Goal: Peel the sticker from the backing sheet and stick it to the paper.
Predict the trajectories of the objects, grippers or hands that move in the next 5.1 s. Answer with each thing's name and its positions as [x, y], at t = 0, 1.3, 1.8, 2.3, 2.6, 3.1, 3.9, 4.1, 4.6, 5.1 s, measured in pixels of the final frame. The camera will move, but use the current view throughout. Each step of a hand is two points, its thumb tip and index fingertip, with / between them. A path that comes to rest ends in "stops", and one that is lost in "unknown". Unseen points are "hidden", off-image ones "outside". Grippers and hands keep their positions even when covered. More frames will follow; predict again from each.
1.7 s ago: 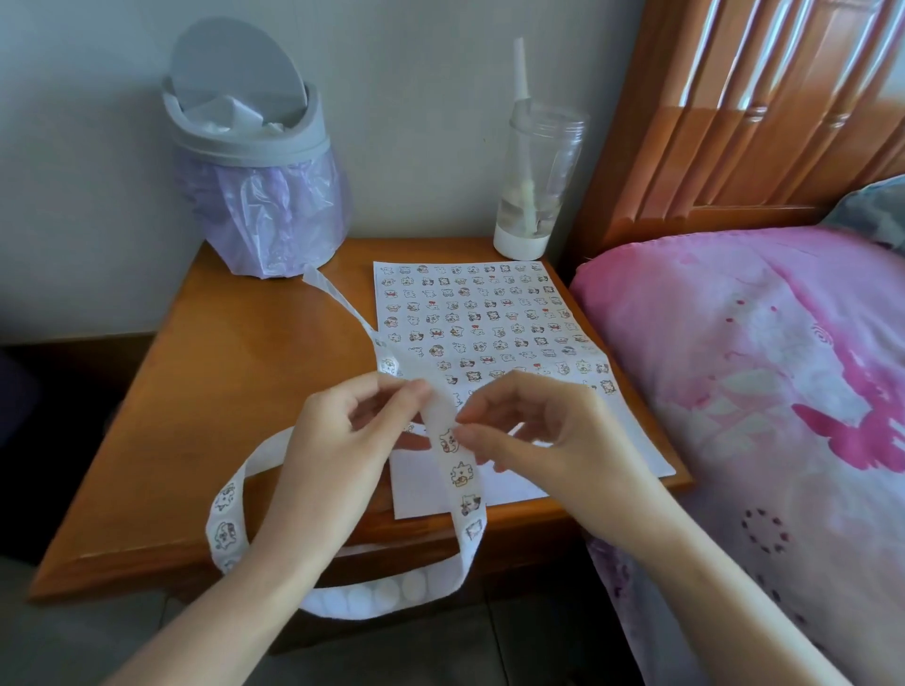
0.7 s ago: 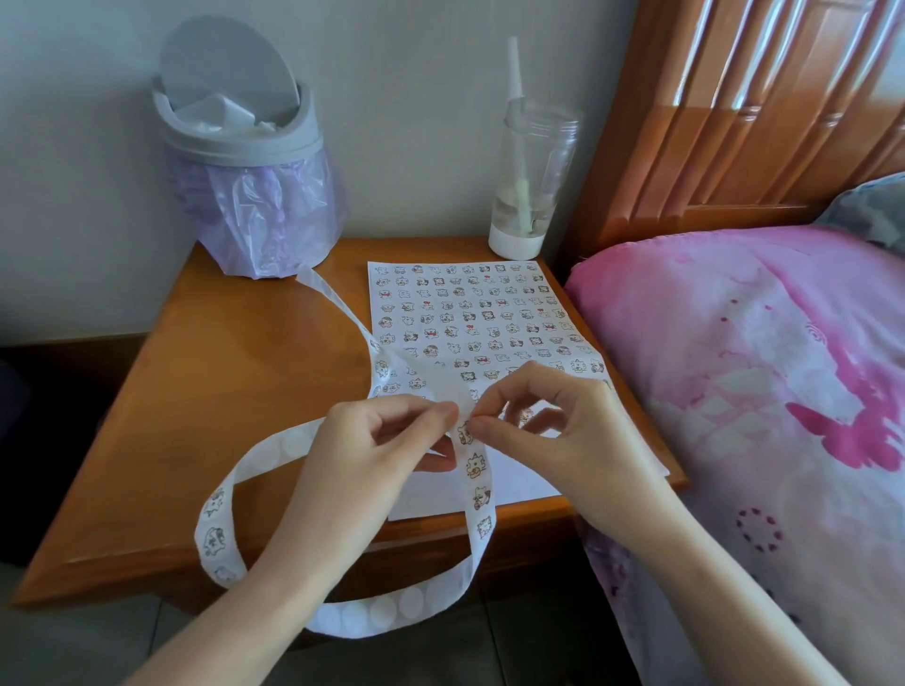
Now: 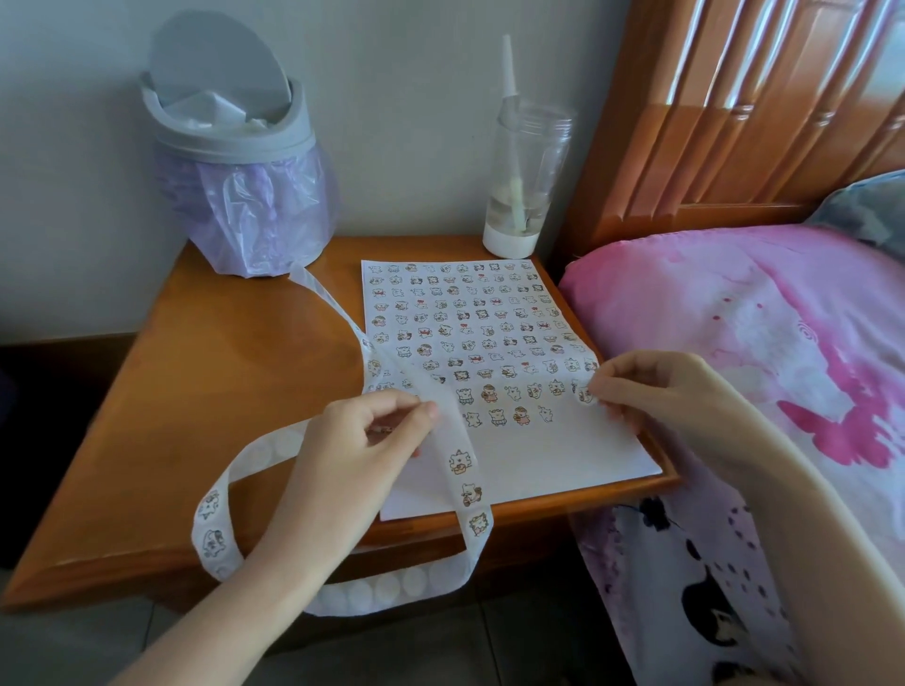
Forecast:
long white sticker backing strip: [448, 427] [450, 438] [449, 439] [448, 439] [445, 423] [451, 405] [458, 406] [458, 411] [456, 432] [456, 439]
round cartoon sticker: [584, 395] [568, 410] [566, 412] [565, 413] hidden hidden hidden hidden [566, 412] [566, 412]
round cartoon sticker: [460, 461] [460, 473] [459, 475] [457, 476] [456, 456] [461, 431] [465, 429] [464, 426] [598, 388] [592, 404]
round cartoon sticker: [471, 494] [469, 509] [468, 509] [468, 511] [469, 489] [471, 466] [477, 462] [474, 458] [463, 466] [463, 473]
round sticker with square cartoon: [478, 523] [474, 537] [472, 538] [471, 539] [476, 519] [473, 498] [482, 493] [481, 489] [469, 499] [467, 507]
left hand: [442, 402]/[451, 409] [440, 417]/[447, 414] [439, 417]/[448, 419] [441, 419]/[448, 430] [436, 397]/[447, 400] [428, 366]/[460, 385] [461, 402]/[473, 408] [451, 394]/[470, 406] [451, 406]/[462, 415] [452, 413]/[460, 426]
right hand: [587, 382]/[585, 391] [560, 398]/[567, 400] [562, 406]/[574, 382] [551, 398]/[568, 385] [521, 371]/[518, 379] [473, 427]/[467, 415] [471, 418]/[469, 415] [471, 420]/[470, 418] [596, 380]/[597, 389] [594, 396]/[593, 399]

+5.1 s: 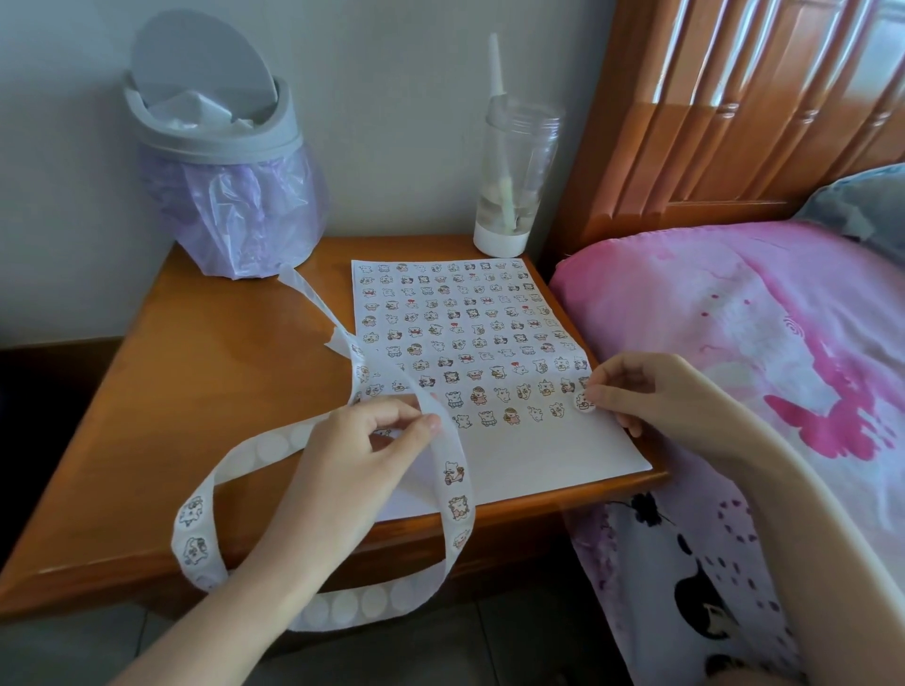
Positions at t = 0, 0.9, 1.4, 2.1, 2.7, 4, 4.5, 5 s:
long white sticker backing strip: [447, 438] [445, 439] [442, 438] [438, 431] [433, 408] [442, 407] [458, 424] [475, 442]
round cartoon sticker: [454, 472] [452, 473] [447, 471] [445, 463] [442, 431] [449, 422] [537, 382] [609, 394]
round sticker with square cartoon: [458, 506] [457, 507] [453, 506] [451, 496] [452, 464] [458, 455] [470, 458] [480, 483]
round cartoon sticker: [461, 537] [459, 538] [455, 537] [456, 528] [459, 497] [465, 489] [478, 491] [484, 516]
left hand: [443, 413]/[450, 426] [441, 415]/[448, 422] [436, 413]/[446, 426] [429, 401]/[441, 415] [422, 369]/[436, 386] [433, 388]/[450, 405] [448, 393]/[457, 398] [467, 421]/[474, 426]
right hand: [584, 394]/[584, 397] [573, 394]/[576, 395] [566, 398]/[581, 377] [553, 370]/[558, 369] [451, 427]/[451, 408] [454, 414]/[451, 407] [543, 380]/[538, 376] [610, 386]/[607, 393]

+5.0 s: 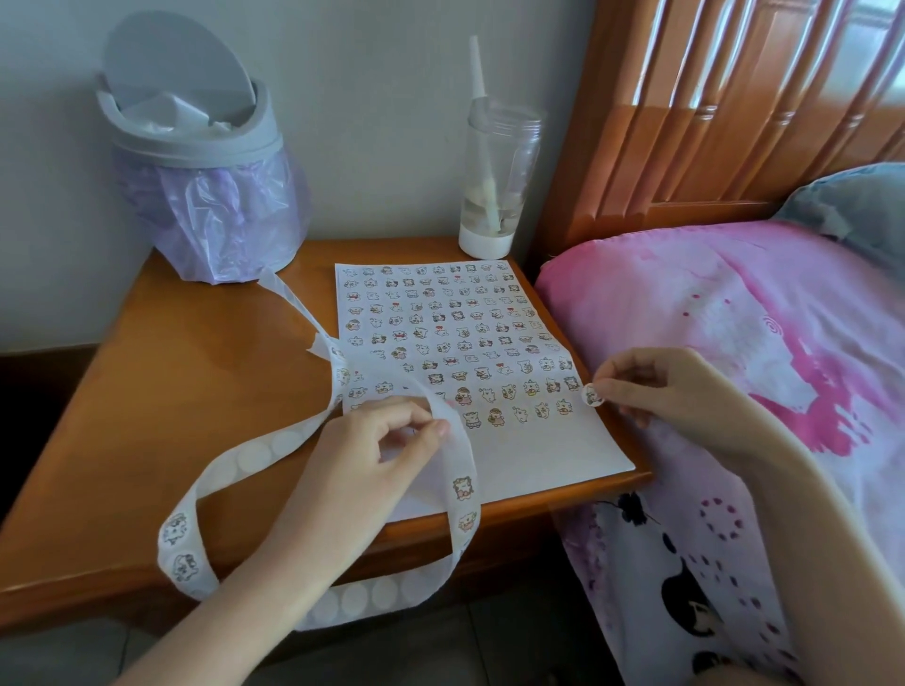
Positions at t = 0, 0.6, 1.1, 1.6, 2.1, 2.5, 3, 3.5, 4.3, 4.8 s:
long white sticker backing strip: [457, 446] [454, 447] [454, 448] [454, 449] [451, 452] [451, 452] [429, 413] [392, 388] [353, 400] [348, 404]
round cartoon sticker: [593, 395] [586, 402] [584, 403] [582, 404] [580, 405] [581, 406] hidden hidden [568, 408] [568, 408]
round sticker with square cartoon: [462, 487] [460, 488] [459, 489] [459, 490] [457, 493] [458, 494] [444, 445] [401, 413] [358, 413] [352, 414]
round cartoon sticker: [467, 521] [465, 523] [465, 524] [463, 525] [461, 528] [461, 528] [457, 481] [418, 448] [365, 448] [359, 448]
left hand: [449, 425]/[456, 430] [444, 424]/[451, 430] [445, 423]/[449, 423] [444, 425]/[449, 430] [444, 428]/[450, 438] [443, 432]/[448, 434] [410, 374]/[425, 386] [364, 354]/[411, 372] [347, 373]/[368, 387] [341, 370]/[363, 396]
right hand: [593, 387]/[590, 394] [583, 391]/[580, 394] [578, 393]/[576, 394] [576, 397]/[574, 395] [564, 396]/[581, 386] [563, 394]/[583, 380] [456, 393]/[454, 391] [413, 418]/[405, 395] [366, 410]/[356, 390] [363, 410]/[353, 391]

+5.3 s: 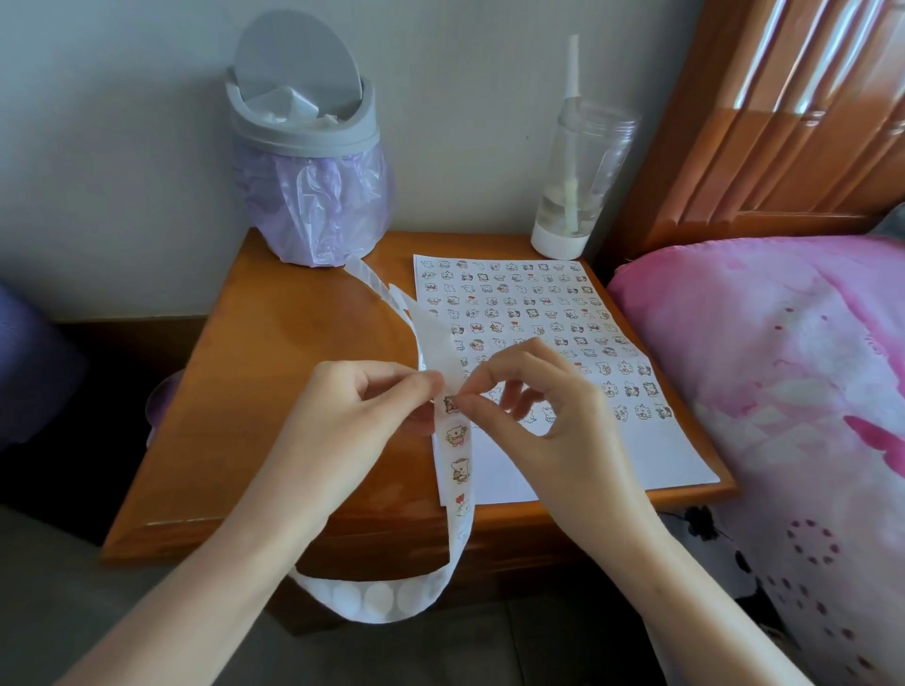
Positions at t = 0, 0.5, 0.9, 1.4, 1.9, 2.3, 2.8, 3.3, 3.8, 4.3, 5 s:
long white sticker backing strip: [448, 389] [415, 417] [415, 419] [417, 420] [417, 421] [418, 421] [413, 403] [421, 400] [421, 400] [420, 417] [430, 431]
round sticker with square cartoon: [452, 405] [455, 433] [447, 447] [447, 449] [447, 450] [448, 450] hidden hidden hidden [451, 449] [451, 449]
round cartoon sticker: [457, 436] [419, 450] [419, 452] [419, 454] [419, 457] [420, 457] [418, 428] [424, 417] [425, 416] [469, 410] [474, 447]
round cartoon sticker: [461, 470] [422, 485] [421, 487] [421, 489] [421, 491] [422, 492] [427, 464] [430, 452] [432, 449] [427, 453] [435, 469]
round cartoon sticker with red heart: [461, 502] [423, 520] [423, 522] [422, 525] [421, 527] [422, 527] [432, 498] [432, 487] [433, 486] [431, 489] [436, 504]
left hand: [444, 362]/[460, 389] [405, 383]/[427, 407] [406, 388]/[427, 409] [406, 391]/[427, 416] [410, 393]/[428, 414] [408, 394]/[427, 419] [399, 356]/[416, 382] [420, 366]/[435, 395] [424, 367]/[440, 393] [415, 385]/[432, 409] [423, 397]/[438, 417]
right hand: [453, 400]/[459, 395] [454, 423]/[457, 425] [445, 437]/[447, 436] [443, 437]/[446, 436] [431, 428]/[458, 413] [441, 430]/[456, 419] [423, 421]/[433, 399] [436, 415]/[425, 402] [432, 412]/[428, 401] [473, 403]/[470, 405] [471, 432]/[475, 435]

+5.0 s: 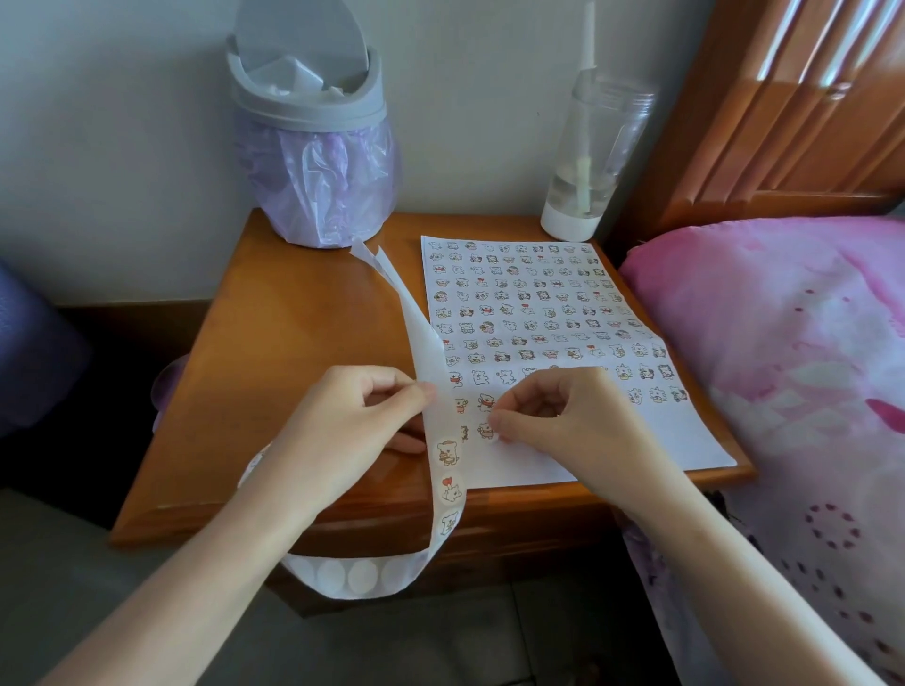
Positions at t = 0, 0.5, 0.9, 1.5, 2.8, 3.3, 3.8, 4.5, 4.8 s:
long white sticker backing strip: [443, 414] [443, 416] [441, 415] [440, 415] [448, 389] [446, 392] [453, 416] [456, 423] [456, 424]
round cartoon sticker: [448, 453] [449, 454] [447, 454] [445, 454] [455, 405] [451, 408] [526, 393] [518, 428] [516, 428]
round cartoon sticker with red heart: [450, 488] [450, 489] [450, 489] [448, 491] [465, 438] [461, 441] [463, 453] [464, 459] [464, 461]
left hand: [436, 379]/[451, 400] [435, 382]/[450, 400] [434, 382]/[448, 400] [437, 382]/[449, 402] [448, 361]/[461, 385] [446, 372]/[458, 395] [450, 386]/[461, 402] stops
right hand: [484, 415]/[488, 418] [485, 416]/[487, 420] [483, 418]/[489, 418] [490, 401]/[496, 401] [462, 401]/[453, 389] [456, 404]/[452, 398] [523, 379]/[527, 386] [508, 412]/[510, 412] [508, 414]/[510, 414]

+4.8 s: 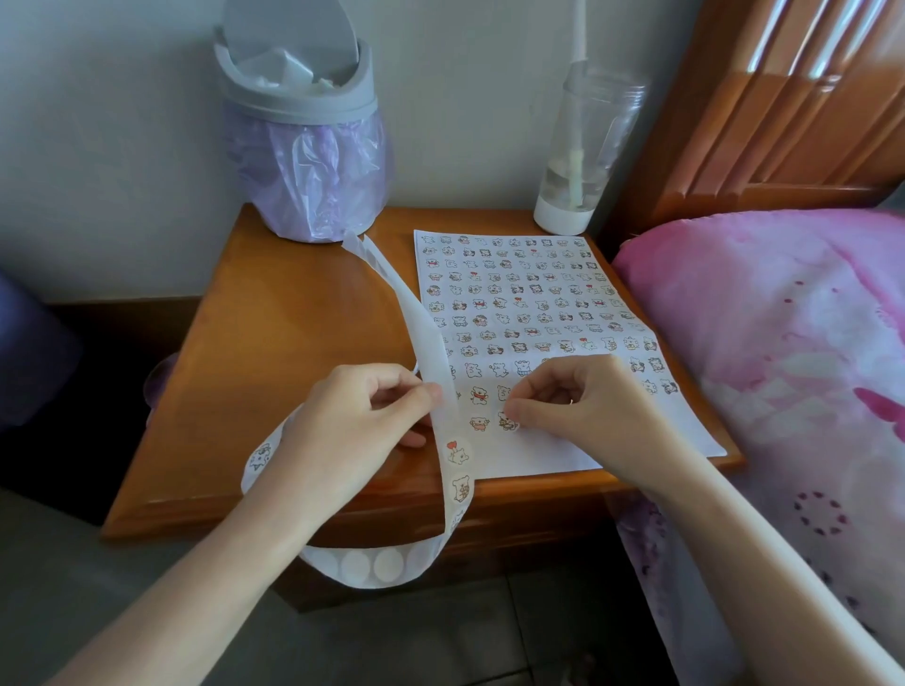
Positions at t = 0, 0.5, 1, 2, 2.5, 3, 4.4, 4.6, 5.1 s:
long white sticker backing strip: [448, 416] [446, 418] [446, 414] [453, 372] [455, 382] [455, 384] [458, 420] stops
round cartoon sticker with red heart: [457, 453] [455, 455] [454, 449] [463, 396] [462, 400] [462, 401] [534, 415] stops
left hand: [442, 383]/[451, 399] [445, 387]/[450, 400] [436, 381]/[448, 394] [438, 325]/[472, 367] [453, 357]/[469, 376] [454, 359]/[465, 376] [454, 384]/[462, 399] stops
right hand: [500, 406]/[503, 406] [491, 410]/[507, 393] [505, 385]/[511, 386] [473, 389]/[472, 382] [472, 392]/[466, 381] [468, 393]/[466, 387] [527, 401]/[533, 403] [526, 402]/[533, 405] [509, 408]/[536, 388]

